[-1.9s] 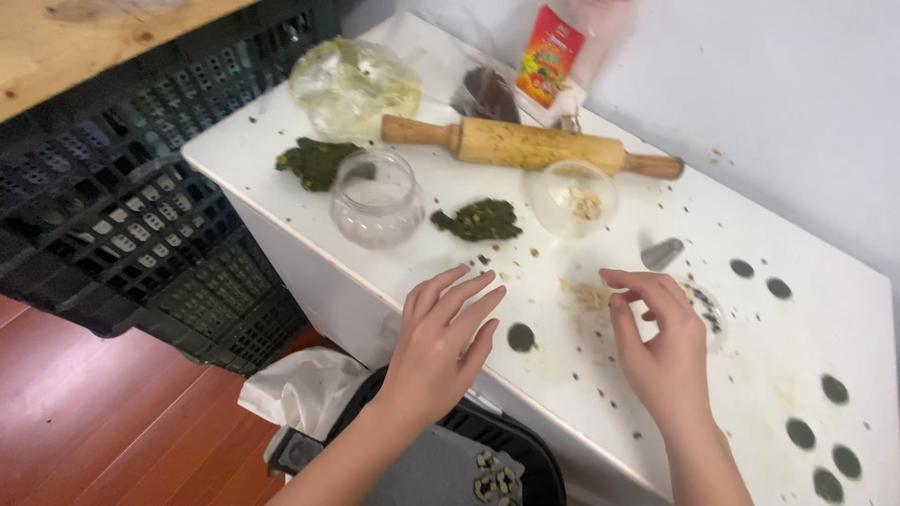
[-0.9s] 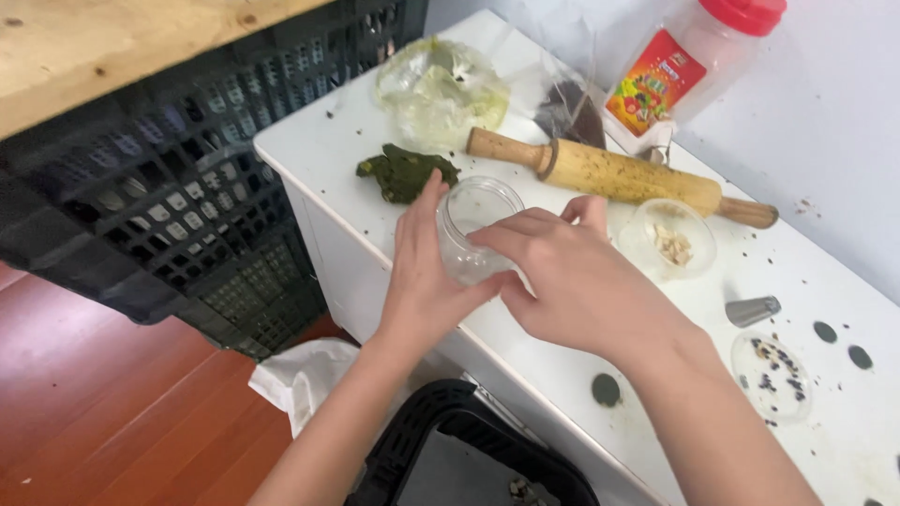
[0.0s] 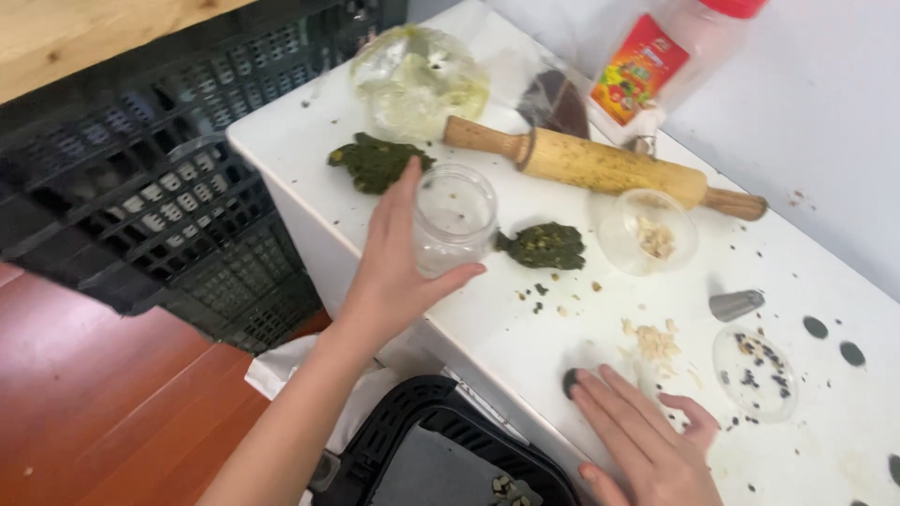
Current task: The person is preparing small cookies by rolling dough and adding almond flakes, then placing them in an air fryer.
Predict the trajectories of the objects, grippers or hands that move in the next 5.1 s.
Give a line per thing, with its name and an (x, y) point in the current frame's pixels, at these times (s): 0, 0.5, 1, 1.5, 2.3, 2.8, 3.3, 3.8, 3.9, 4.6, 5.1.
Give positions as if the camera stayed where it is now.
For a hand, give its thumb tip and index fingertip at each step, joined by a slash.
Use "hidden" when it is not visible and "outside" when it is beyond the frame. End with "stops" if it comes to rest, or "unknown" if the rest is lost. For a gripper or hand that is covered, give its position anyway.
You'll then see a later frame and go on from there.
left hand: (481, 272)/(412, 160) (526, 306)/(456, 196) (766, 370)/(794, 365) (820, 425)/(822, 416) (809, 409)/(815, 400) (796, 389)/(804, 385) (815, 365)/(816, 359) (768, 342)/(765, 349) (714, 349)/(710, 357) (600, 392)/(600, 384) (593, 386)/(599, 379)
right hand: (579, 457)/(583, 387) (770, 404)/(746, 361) outside outside outside outside outside outside outside outside/(880, 371) outside/(880, 372)

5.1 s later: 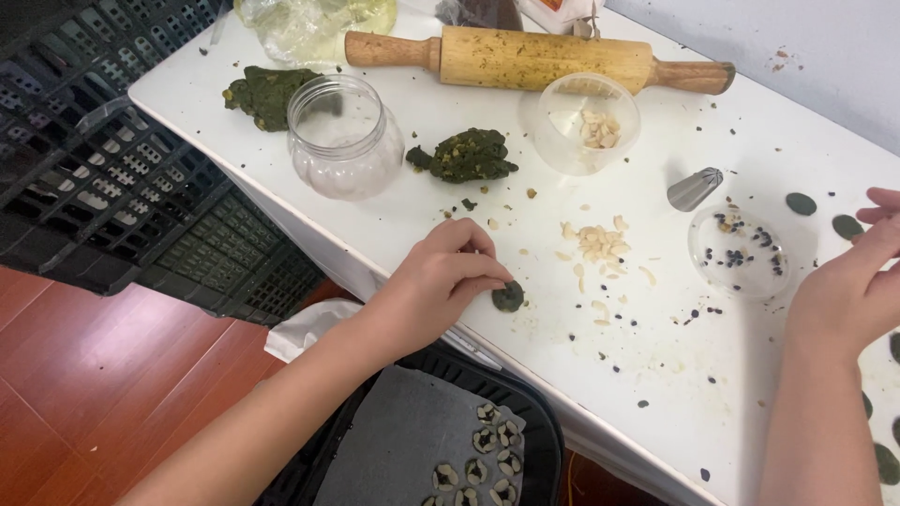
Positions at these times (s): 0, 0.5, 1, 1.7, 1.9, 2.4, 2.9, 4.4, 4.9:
pale almond flake: hidden hidden (589, 242) (599, 240) (585, 237) (548, 259) (513, 281) stops
pale almond flake: hidden hidden hidden hidden hidden (589, 245) (594, 249) hidden (501, 296)
left hand: (497, 290)/(503, 281) (496, 293)/(501, 282) (481, 263)/(486, 239) (516, 259)/(522, 235) (566, 253)/(573, 226) (509, 268)/(509, 261) (498, 288)/(504, 281) (474, 257)/(526, 229) (466, 257)/(515, 216)
right hand: (887, 249)/(852, 224) (896, 227)/(853, 211) (594, 265)/(595, 239) (612, 247)/(615, 233) (607, 250)/(607, 238) (601, 260)/(599, 248) (604, 259)/(602, 247) (555, 299)/(554, 290) (514, 305)/(512, 295)

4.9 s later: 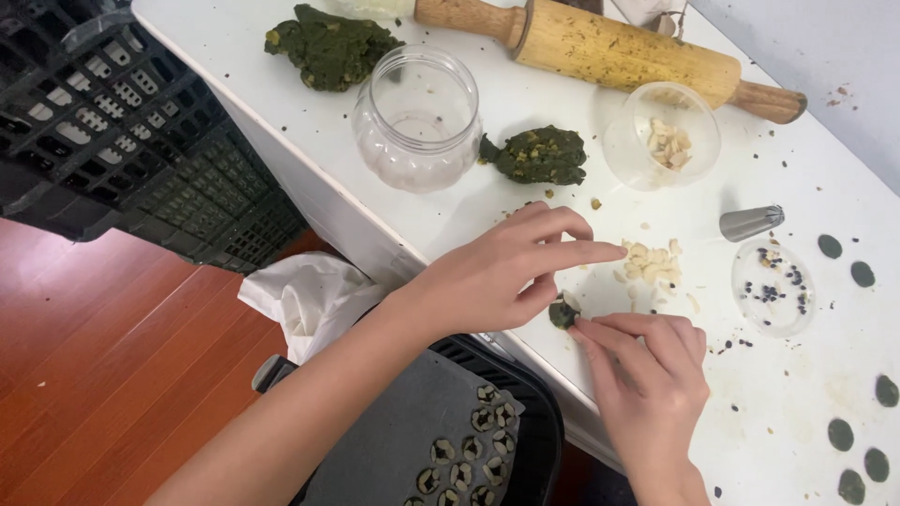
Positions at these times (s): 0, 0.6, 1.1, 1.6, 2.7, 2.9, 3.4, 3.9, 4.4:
pale almond flake: hidden hidden (666, 272) (570, 328) (563, 331) stops
pale almond flake: hidden hidden hidden hidden hidden hidden (660, 270) (650, 281) (643, 284)
left hand: (541, 276)/(623, 249) (550, 275)/(626, 245) (543, 274)/(616, 238) (549, 275)/(617, 242) (552, 301)/(582, 286) (554, 307)/(568, 295) (559, 301)/(571, 288) (627, 299)/(630, 281) (645, 302)/(634, 283)
right hand: (581, 332)/(586, 324) (669, 273)/(671, 247) (676, 275)/(675, 272) (576, 345)/(579, 331) (656, 311)/(649, 301) (716, 291)/(713, 277) (668, 280)/(676, 269) (654, 291)/(664, 283) (639, 291)/(653, 285)

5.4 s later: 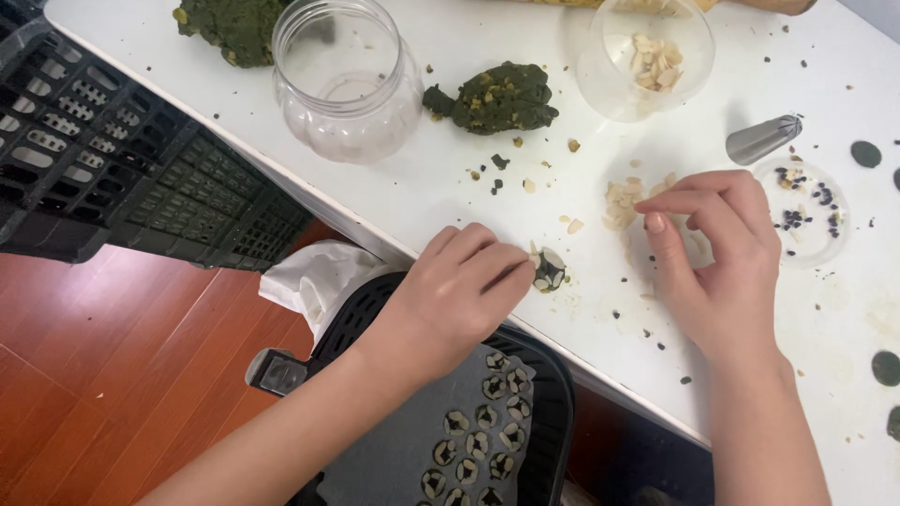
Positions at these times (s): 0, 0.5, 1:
left hand: (505, 298)/(524, 269) (508, 304)/(528, 277) (496, 298)/(510, 254)
right hand: (648, 215)/(647, 213) (647, 217)/(643, 209) (550, 314)/(561, 248)

